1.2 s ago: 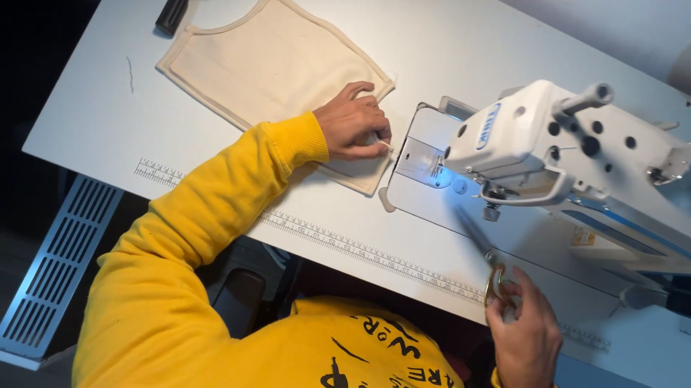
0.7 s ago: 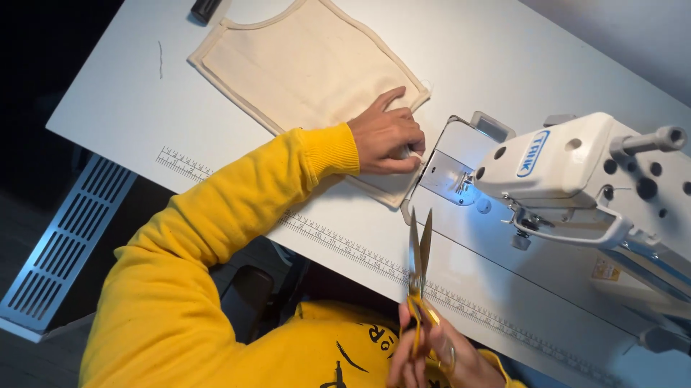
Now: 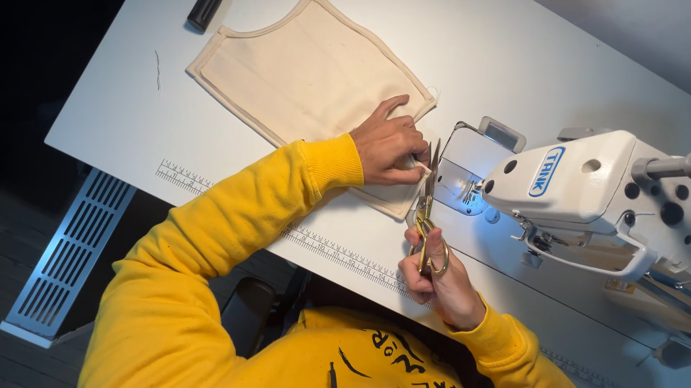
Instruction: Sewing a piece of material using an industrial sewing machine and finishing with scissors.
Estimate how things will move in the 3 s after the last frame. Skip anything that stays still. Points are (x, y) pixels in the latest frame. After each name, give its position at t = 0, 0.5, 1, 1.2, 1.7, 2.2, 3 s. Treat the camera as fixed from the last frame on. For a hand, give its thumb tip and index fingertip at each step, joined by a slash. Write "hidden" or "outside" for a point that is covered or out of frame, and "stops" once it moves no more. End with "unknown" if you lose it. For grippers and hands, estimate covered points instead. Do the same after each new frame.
cream fabric piece: (318, 92) (300, 112) (301, 131) (297, 125) (305, 132) (307, 132) (294, 135)
gold-handled scissors: (425, 207) (452, 297) (460, 311) (442, 289) (417, 222) (421, 193) (461, 301)
left hand: (422, 176)/(414, 167) (385, 238)/(416, 189) (427, 168)/(407, 126) (425, 151)/(412, 140) (427, 136)/(421, 133) (428, 135)/(420, 131) (442, 123)/(438, 104)
right hand: (445, 227)/(409, 247) (484, 336)/(445, 333) (480, 355)/(448, 341) (461, 329)/(427, 325) (469, 242)/(402, 260) (469, 213)/(406, 231) (461, 342)/(444, 331)

